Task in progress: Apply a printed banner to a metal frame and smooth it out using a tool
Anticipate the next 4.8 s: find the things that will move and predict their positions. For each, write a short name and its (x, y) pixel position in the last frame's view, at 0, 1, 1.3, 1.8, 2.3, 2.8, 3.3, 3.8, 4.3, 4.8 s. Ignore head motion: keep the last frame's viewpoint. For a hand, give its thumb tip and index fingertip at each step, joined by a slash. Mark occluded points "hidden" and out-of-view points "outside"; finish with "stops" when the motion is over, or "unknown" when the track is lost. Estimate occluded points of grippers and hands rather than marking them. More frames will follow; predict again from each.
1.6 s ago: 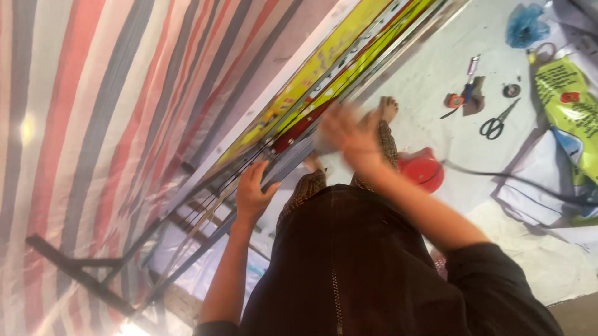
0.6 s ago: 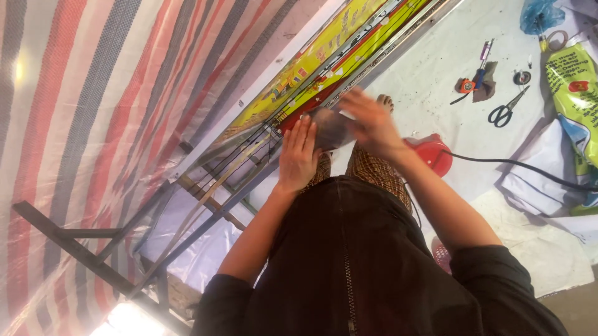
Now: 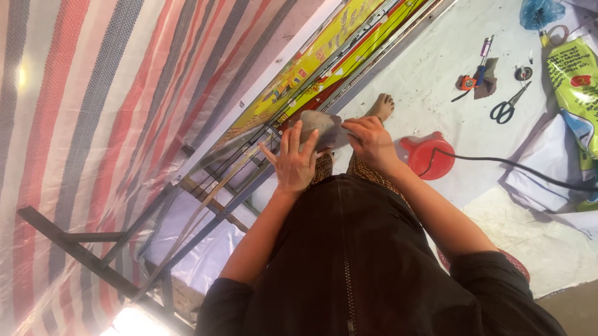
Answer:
brown sandpaper sheet with pale backing: (321, 129) (313, 136) (245, 198) (245, 195) (247, 188) (299, 134) (404, 39) (312, 122) (241, 191) (310, 122)
left hand: (313, 149)/(316, 131) (310, 147)/(312, 130) (252, 204)/(240, 191) (248, 201)/(238, 190) (262, 193)/(246, 184) (312, 142)/(296, 134) (417, 25)/(397, 40) (317, 119)/(310, 124) (248, 190)/(239, 191) (317, 132)/(304, 118)
right hand: (346, 135)/(342, 125) (362, 117)/(359, 112) (377, 104)/(373, 100) (385, 114)/(381, 110) (393, 123)/(391, 117) (406, 127)/(404, 121) (441, 132)/(440, 125) (418, 128)/(417, 121) (380, 137)/(378, 132) (407, 144)/(408, 139)

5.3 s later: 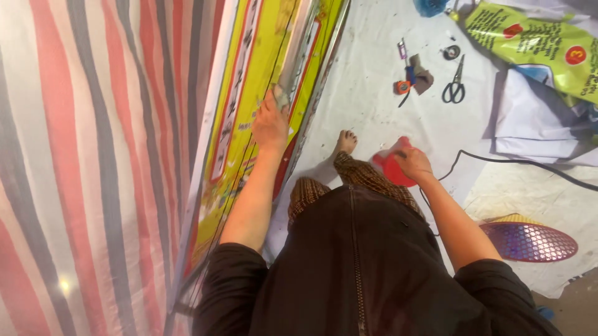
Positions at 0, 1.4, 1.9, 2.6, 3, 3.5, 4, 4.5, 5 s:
brown sandpaper sheet with pale backing: (279, 96) outside outside outside outside outside outside outside outside
left hand: (287, 109)/(267, 94) outside outside outside outside outside outside outside outside
right hand: (394, 155)/(394, 151) (408, 35)/(406, 34) outside outside outside outside outside outside outside

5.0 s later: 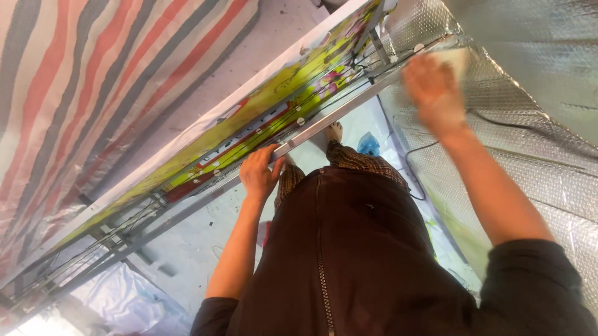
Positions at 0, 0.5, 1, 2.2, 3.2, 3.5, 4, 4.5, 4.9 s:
brown sandpaper sheet with pale backing: (447, 67) (435, 71) (380, 97) (441, 62) (468, 59) (473, 59) (455, 69) (337, 131) (312, 150)
left hand: (283, 156)/(276, 146) (285, 160)/(276, 146) (251, 188)/(223, 176) (266, 187)/(248, 175) (266, 188)/(249, 175) (266, 187)/(249, 174) (265, 191)/(248, 177) (200, 226)/(170, 217) (198, 227)/(177, 215)
right hand: (441, 97)/(413, 61) (407, 90)/(396, 70) (375, 111)/(357, 100) (429, 83)/(425, 48) (454, 82)/(448, 39) (460, 74)/(450, 44) (434, 76)/(438, 44) (336, 137)/(329, 115) (318, 157)/(291, 131)

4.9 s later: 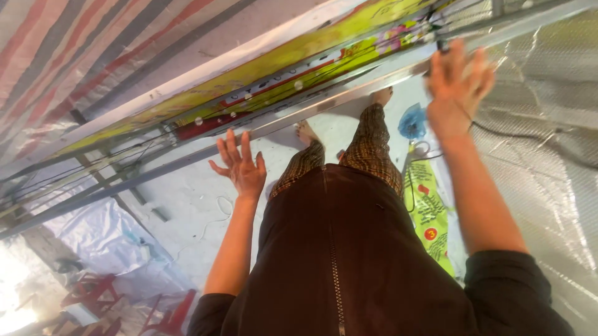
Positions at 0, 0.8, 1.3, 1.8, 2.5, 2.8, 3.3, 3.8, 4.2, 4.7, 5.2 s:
brown sandpaper sheet with pale backing: (454, 75) (348, 119) (360, 107) (432, 86) (591, 14) outside (446, 73) (286, 136) (307, 126) (297, 136) (259, 150)
left hand: (257, 155)/(244, 133) (255, 155)/(245, 136) (256, 155)/(245, 136) (253, 153)/(244, 135) (250, 146)/(230, 132) (249, 151)/(229, 134) (253, 155)/(226, 134) (196, 174)/(176, 157) (196, 178)/(174, 161) (193, 179)/(171, 161) (171, 189)/(143, 174)
right hand: (452, 87)/(440, 44) (326, 124)/(317, 114) (339, 118)/(330, 108) (397, 104)/(391, 77) (560, 44)/(549, 7) outside (427, 81)/(419, 57) (275, 137)/(260, 124) (301, 132)/(287, 117) (303, 142)/(282, 118) (248, 158)/(228, 142)

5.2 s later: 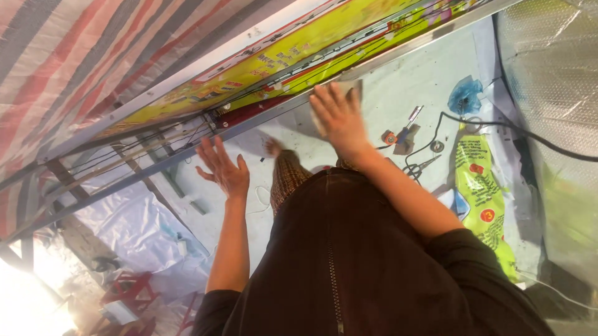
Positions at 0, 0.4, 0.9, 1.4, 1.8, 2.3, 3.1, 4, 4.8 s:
brown sandpaper sheet with pale backing: (344, 99) (275, 128) (218, 154) (217, 150) (157, 176) (129, 194) (124, 190) (151, 177) (313, 164)
left hand: (237, 157)/(215, 138) (189, 176)/(171, 161) (140, 190)/(120, 176) (131, 200)/(101, 189) (137, 204)/(104, 194) (126, 205)/(126, 197) (128, 194)/(120, 181) (163, 175)/(154, 158) (304, 145)/(327, 152)
right hand: (329, 111)/(313, 91) (281, 127)/(255, 109) (217, 153)/(196, 142) (212, 156)/(190, 143) (156, 188)/(138, 181) (135, 202)/(127, 189) (200, 170)/(197, 159) (267, 182)/(268, 169) (314, 167)/(313, 150)

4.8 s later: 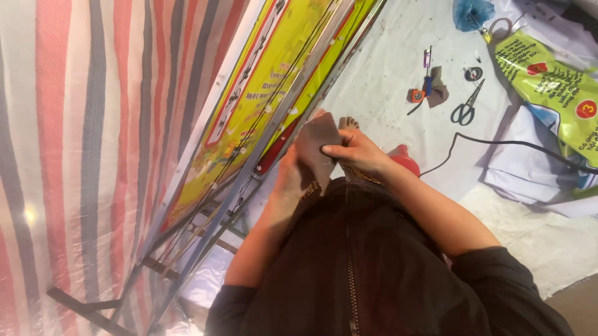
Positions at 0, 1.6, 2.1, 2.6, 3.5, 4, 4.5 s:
brown sandpaper sheet with pale backing: (319, 147) outside outside outside outside outside outside
left hand: (295, 134)/(320, 128) (349, 43)/(338, 17) (367, 6)/(357, 2) (364, 4)/outside outside outside outside
right hand: (323, 150)/(316, 137) outside outside outside outside outside outside

